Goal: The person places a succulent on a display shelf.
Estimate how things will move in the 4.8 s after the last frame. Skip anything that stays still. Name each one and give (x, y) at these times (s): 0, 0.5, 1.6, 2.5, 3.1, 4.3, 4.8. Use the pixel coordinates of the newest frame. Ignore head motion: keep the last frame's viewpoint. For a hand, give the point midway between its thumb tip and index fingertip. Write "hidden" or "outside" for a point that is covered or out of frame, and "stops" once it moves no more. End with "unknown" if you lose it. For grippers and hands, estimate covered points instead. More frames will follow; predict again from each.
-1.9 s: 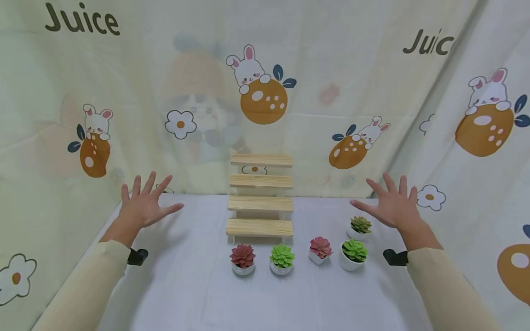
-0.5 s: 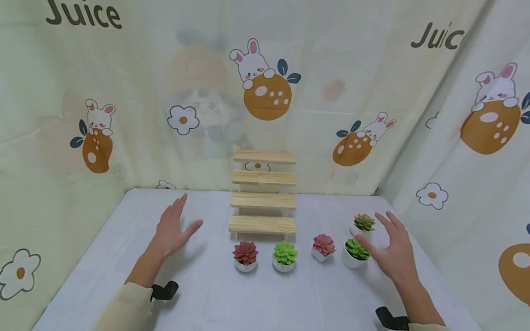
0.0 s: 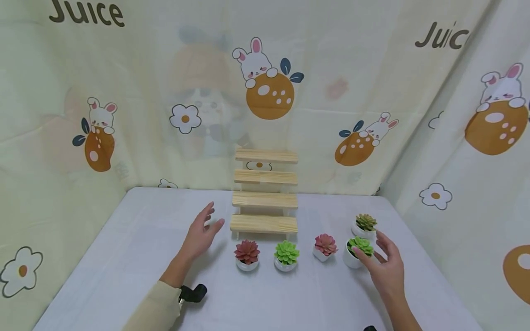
green succulent in tall white round pot: (358, 252) (358, 252) (358, 251) (359, 251) (354, 235) (312, 201) (295, 192)
left hand: (229, 210) (242, 215) (245, 218) stops
right hand: (371, 236) (368, 240) (362, 247) (361, 247) (358, 231) (316, 201) (301, 192)

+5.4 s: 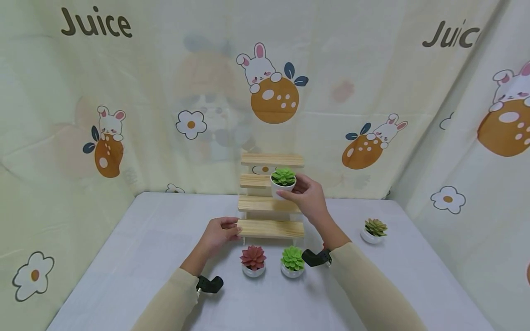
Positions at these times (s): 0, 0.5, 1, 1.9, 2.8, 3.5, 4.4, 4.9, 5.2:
green succulent in tall white round pot: (283, 183) (271, 169) (264, 156) (257, 148) stops
right hand: (290, 181) (279, 169) (272, 155) (265, 148) (267, 149) (281, 164) (317, 200) (344, 220) (364, 225)

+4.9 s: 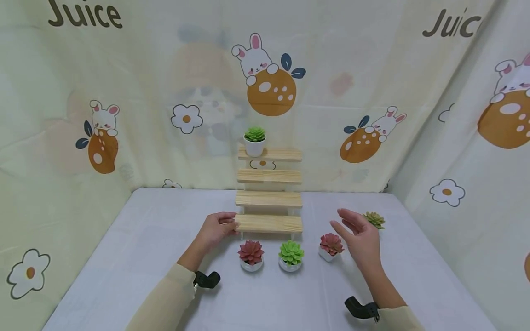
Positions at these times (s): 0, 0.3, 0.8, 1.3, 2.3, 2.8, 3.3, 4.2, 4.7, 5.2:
olive succulent in shallow white pot: (373, 222) (373, 222) (373, 222) (373, 222) (372, 224) (372, 225) (368, 222) (342, 204) (323, 191) (308, 177)
right hand: (342, 214) (362, 219) (383, 221) (384, 223) (380, 223) (377, 225) (371, 221) (348, 202) (329, 191) (315, 177)

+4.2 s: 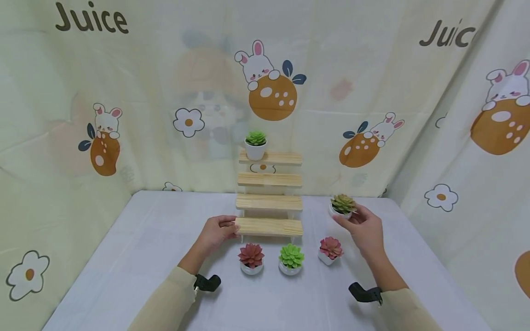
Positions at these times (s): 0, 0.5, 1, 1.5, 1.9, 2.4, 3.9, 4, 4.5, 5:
olive succulent in shallow white pot: (342, 207) (323, 194) (308, 180) (299, 166) (292, 154) (289, 149) stops
right hand: (347, 206) (329, 194) (315, 180) (305, 167) (298, 156) (295, 151) (296, 153) (298, 153) (309, 163) (323, 184)

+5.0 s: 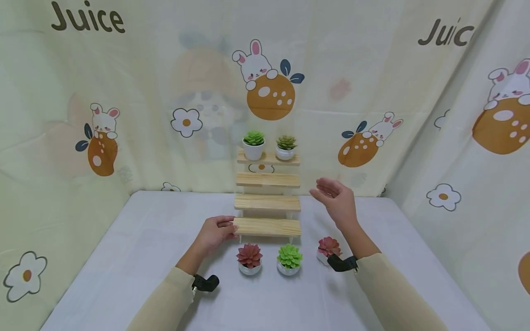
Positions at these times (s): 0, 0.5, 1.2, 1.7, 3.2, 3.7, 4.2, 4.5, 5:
pink succulent in white square pot: (328, 250) (328, 250) (328, 250) (328, 250) (327, 247) (322, 236) (305, 217) (296, 207) (276, 193)
right hand: (321, 184) (329, 207) (338, 238) (336, 245) (334, 246) (329, 235) (313, 217) (304, 207) (288, 193)

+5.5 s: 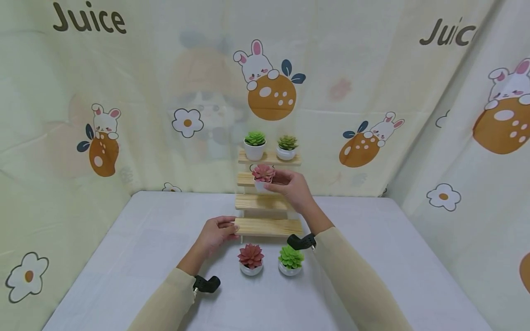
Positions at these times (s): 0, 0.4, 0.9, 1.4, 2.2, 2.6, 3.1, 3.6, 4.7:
pink succulent in white square pot: (263, 177) (257, 171) stops
right hand: (274, 178) (268, 172) (267, 171) (266, 171) (278, 177) (285, 189) (291, 212) (295, 237) (296, 257)

